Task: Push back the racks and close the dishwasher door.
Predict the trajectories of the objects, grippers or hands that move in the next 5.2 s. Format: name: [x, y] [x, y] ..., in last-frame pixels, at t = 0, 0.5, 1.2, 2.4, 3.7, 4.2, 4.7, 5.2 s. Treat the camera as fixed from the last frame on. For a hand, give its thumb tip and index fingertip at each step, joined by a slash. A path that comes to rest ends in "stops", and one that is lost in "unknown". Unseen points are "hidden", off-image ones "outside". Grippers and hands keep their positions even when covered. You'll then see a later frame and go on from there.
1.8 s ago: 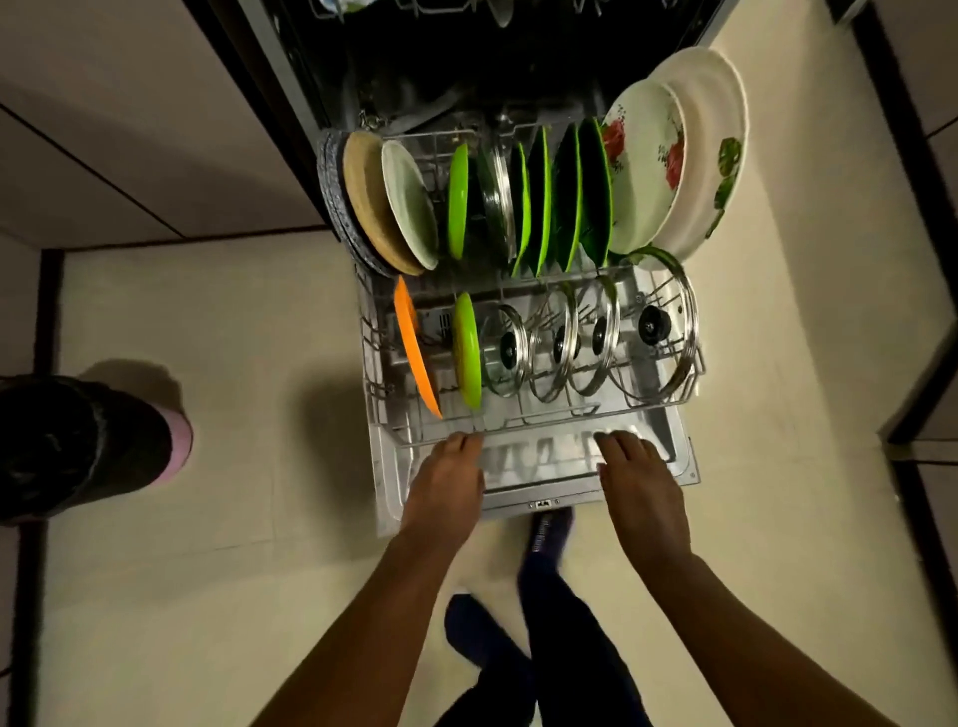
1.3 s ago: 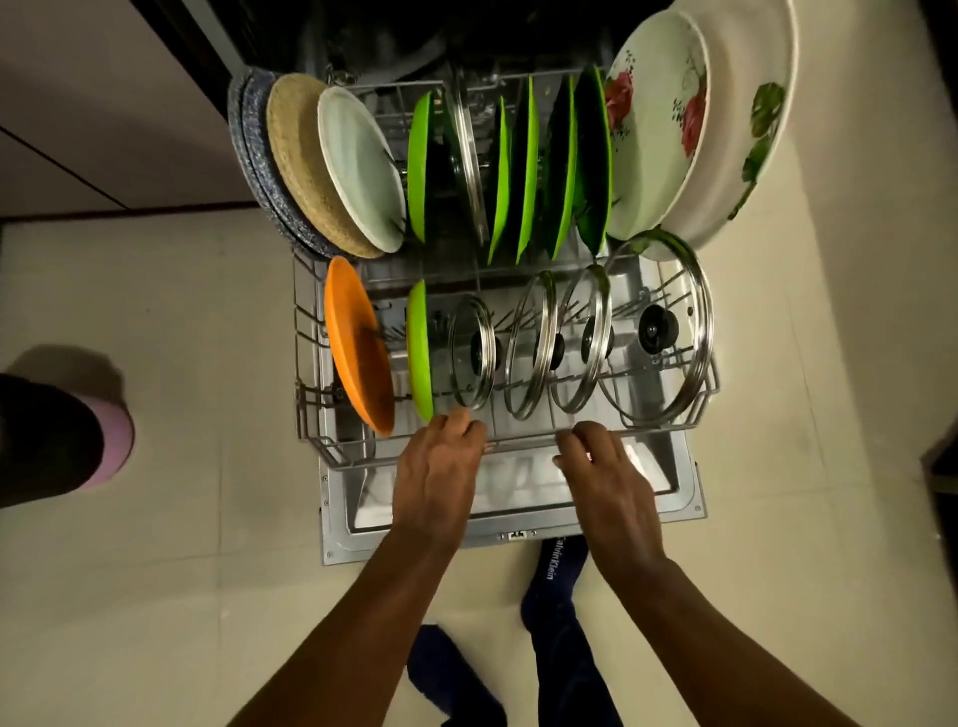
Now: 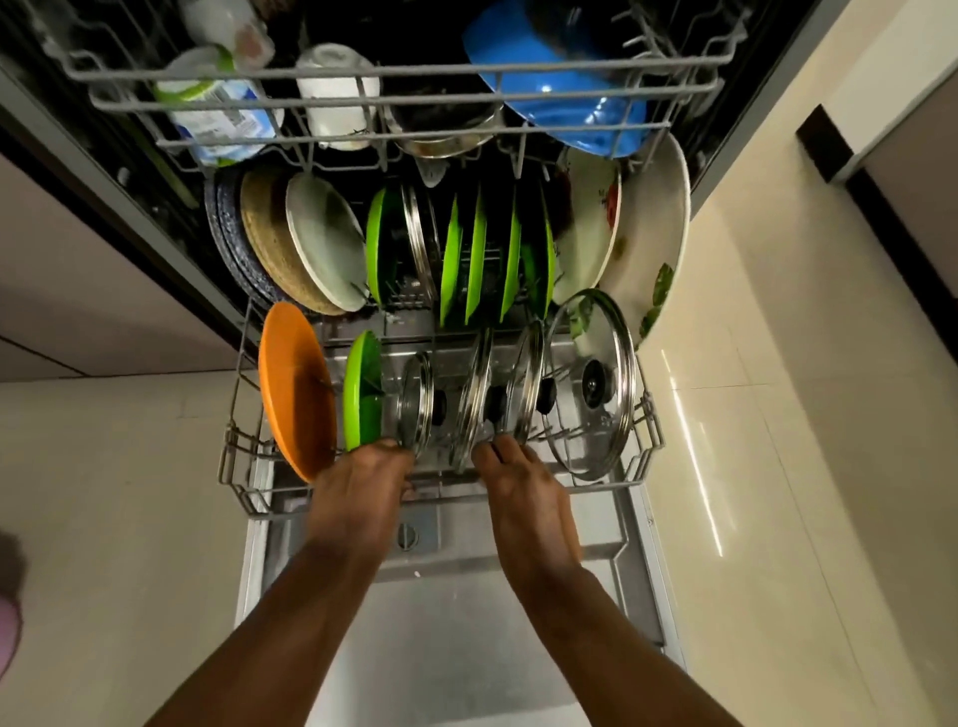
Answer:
lower dishwasher rack with plates and lids: [445, 348] [438, 276] [430, 232] [440, 275] [440, 275] [440, 275] hidden hidden
stainless steel dishwasher door: [457, 592] [457, 592] [457, 592] [457, 592] [464, 588] [457, 574] [441, 133] outside
left hand: [405, 472]/[421, 451] [400, 362]/[405, 348] [394, 259]/[395, 253] outside outside unknown
right hand: [487, 509]/[469, 466] [482, 361]/[458, 325] [474, 247]/[458, 230] outside/[484, 714] outside outside/[427, 594] unknown

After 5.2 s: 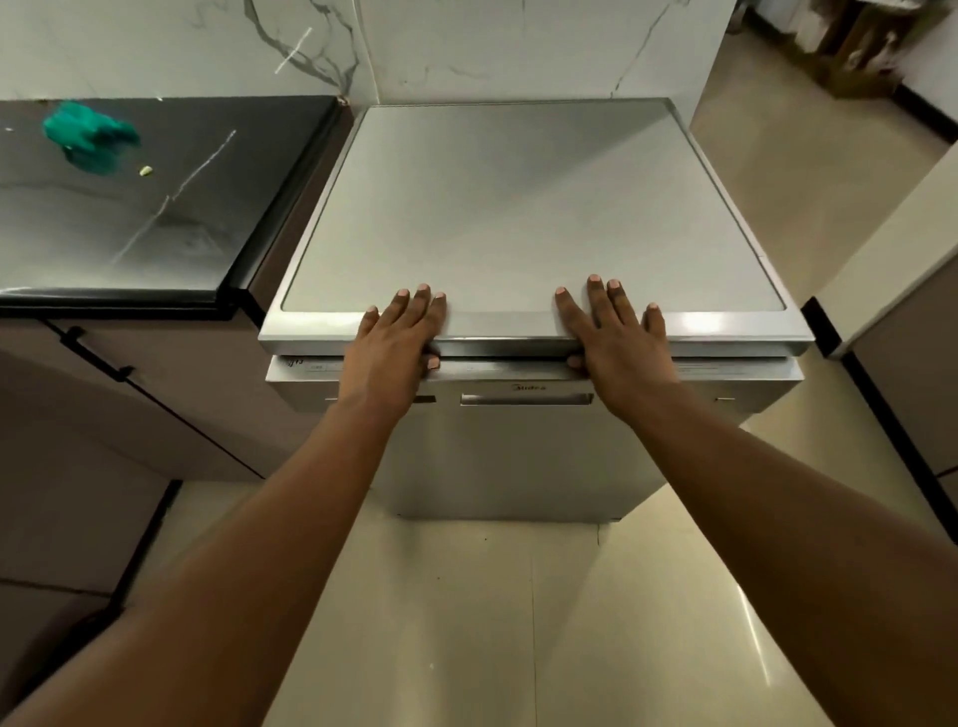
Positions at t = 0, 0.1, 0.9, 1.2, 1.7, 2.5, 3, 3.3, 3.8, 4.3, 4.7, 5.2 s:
left hand: [421, 352]/[439, 288] [421, 348]/[438, 287] [430, 355]/[436, 285] [429, 348]/[433, 286] [448, 346]/[438, 288] [414, 218]/[429, 226] outside outside outside [374, 129]/[370, 124] [372, 183]/[366, 169] [363, 162]/[365, 146]
right hand: [573, 351]/[565, 282] [559, 355]/[566, 282] [551, 366]/[569, 290] [555, 361]/[573, 293] [596, 327]/[566, 294] [510, 169]/[504, 182] outside outside outside [397, 197]/[400, 144] [419, 177]/[414, 183] [437, 239]/[423, 206]

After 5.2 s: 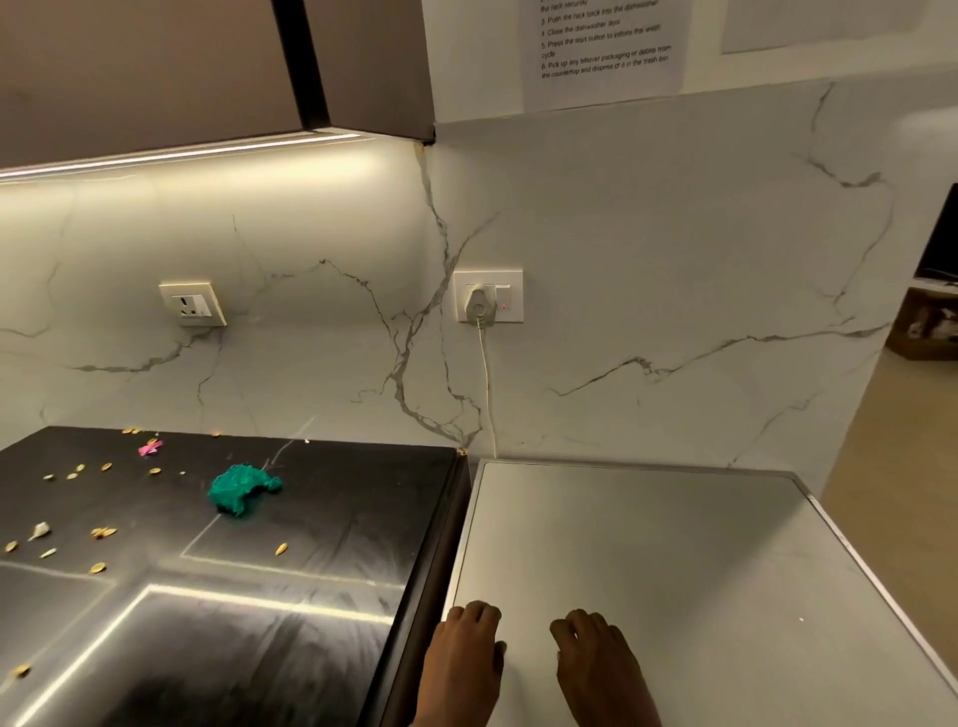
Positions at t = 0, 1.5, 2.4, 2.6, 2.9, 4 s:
left hand: [506, 627]/[505, 597] outside outside outside outside outside
right hand: [577, 700]/[562, 663] outside outside outside outside outside

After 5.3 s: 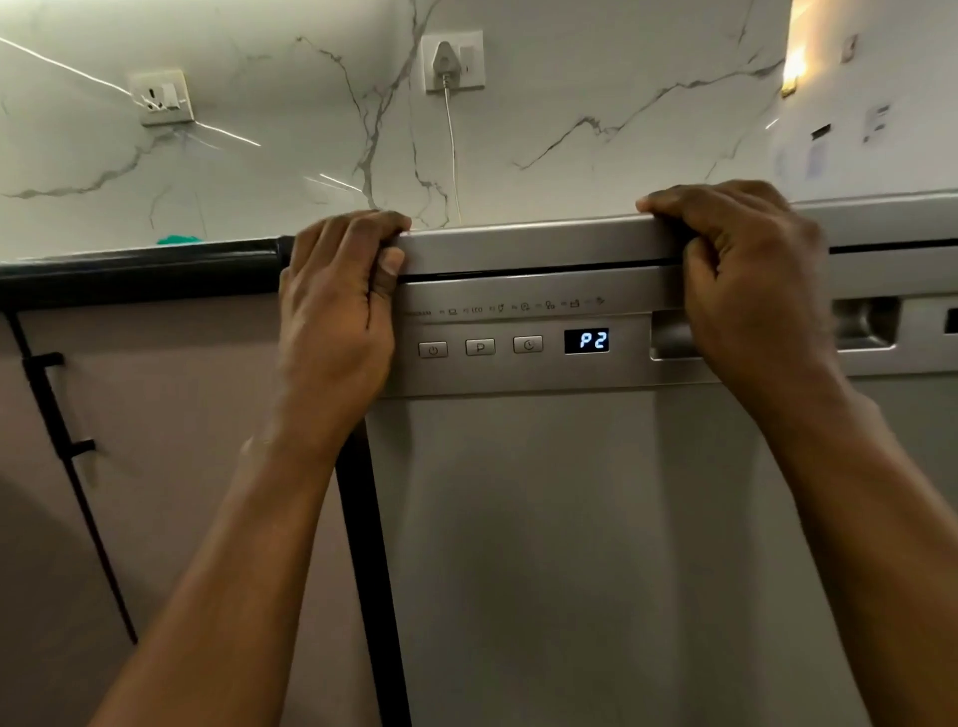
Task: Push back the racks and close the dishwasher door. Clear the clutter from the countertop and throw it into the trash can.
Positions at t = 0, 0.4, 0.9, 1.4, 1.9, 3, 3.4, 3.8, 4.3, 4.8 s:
green mesh net: [178, 240] [178, 240] [178, 240] [178, 240] [178, 240] [197, 264] [14, 267] outside outside outside
left hand: [390, 245]/[398, 222] [390, 215]/[396, 240] [430, 220]/[405, 207] [393, 210]/[427, 224] [243, 221]/[249, 224] outside outside outside outside outside
right hand: [695, 230]/[655, 196] [700, 228]/[658, 197] [643, 191]/[637, 200] [625, 175]/[621, 190] [382, 211]/[386, 203] [201, 238]/[239, 242] [39, 231]/[71, 248] outside/[29, 248] outside/[27, 269] outside/[3, 271]

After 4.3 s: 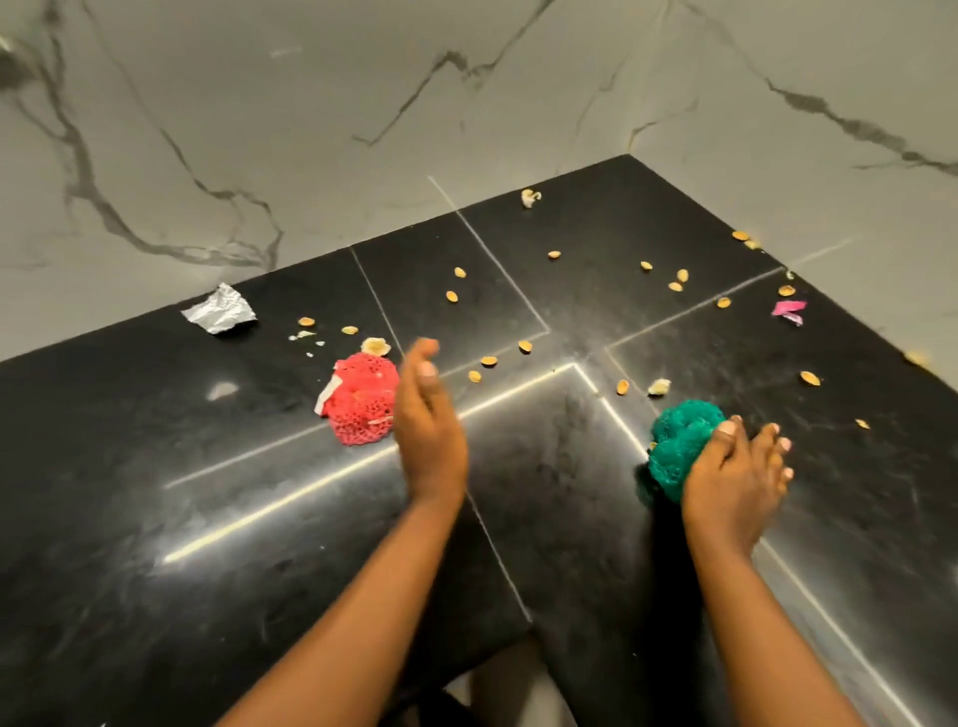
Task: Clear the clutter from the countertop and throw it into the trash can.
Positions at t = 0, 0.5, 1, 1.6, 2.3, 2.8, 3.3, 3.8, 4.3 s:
green mesh net: [687, 444] [646, 424] [641, 425] stops
red mesh net: [361, 397] [361, 397] [562, 456] [549, 470] stops
piece of aluminium foil: [220, 310] [275, 288] [557, 352] [586, 357] stops
small pink wrapper: [789, 310] [789, 310] [789, 310] [789, 310] [789, 305] [735, 288] [670, 317] stops
left hand: [423, 366]/[433, 347] [270, 300]/[253, 296] [550, 341]/[545, 324] [472, 286]/[444, 269] [536, 281]/[528, 262] [538, 295]/[552, 265] [546, 285]/[538, 262] [544, 284]/[539, 261] [537, 277]/[531, 247]
right hand: [731, 434]/[747, 422] [686, 406]/[716, 402] [692, 405]/[715, 394] [811, 341]/[863, 354] [812, 329]/[801, 312] [706, 295]/[704, 273] [717, 229]/[724, 219] [623, 238]/[624, 222] [521, 200]/[514, 191]

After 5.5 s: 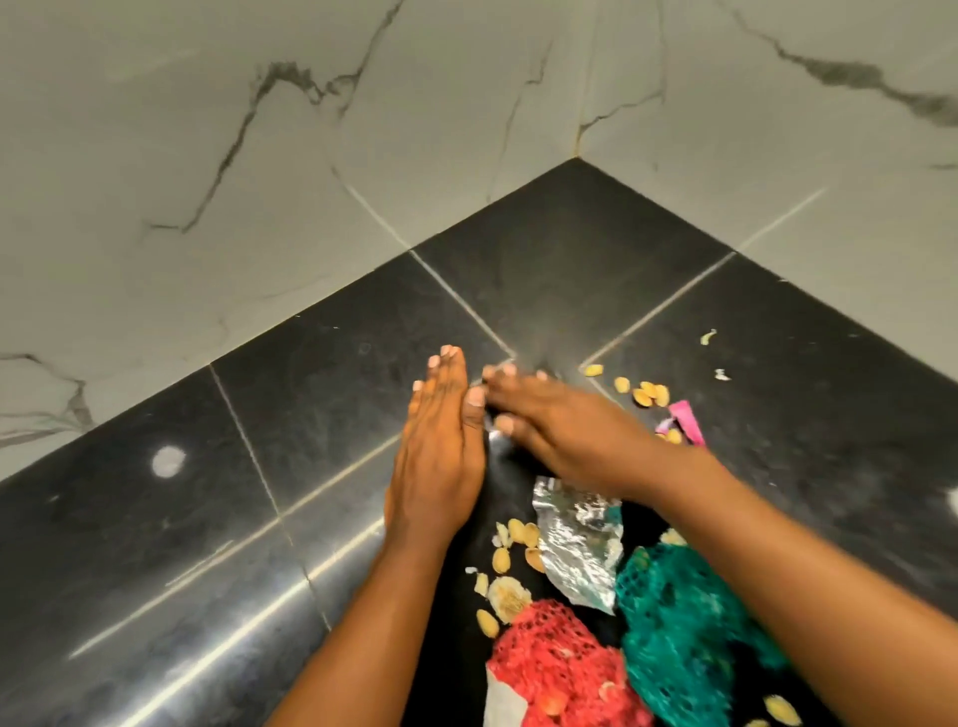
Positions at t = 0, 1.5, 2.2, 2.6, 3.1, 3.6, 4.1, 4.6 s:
green mesh net: [684, 630] [633, 560] [580, 560] [575, 563] [816, 602] outside outside outside
red mesh net: [561, 672] [527, 634] [534, 604] [545, 606] [468, 576] outside outside outside
piece of aluminium foil: [579, 543] [568, 605] [550, 606] [561, 644] [478, 615] outside outside outside
handful of pistachio shells: [509, 555] hidden hidden hidden hidden outside outside hidden
left hand: [476, 394]/[458, 349] [512, 672]/[563, 593] [520, 639]/[516, 632] [516, 650]/[521, 657] [431, 631]/[473, 642] outside outside outside
right hand: [496, 420]/[478, 385] [615, 622]/[649, 517] [562, 602]/[562, 562] [607, 599]/[602, 591] [821, 610]/[798, 659] outside outside outside

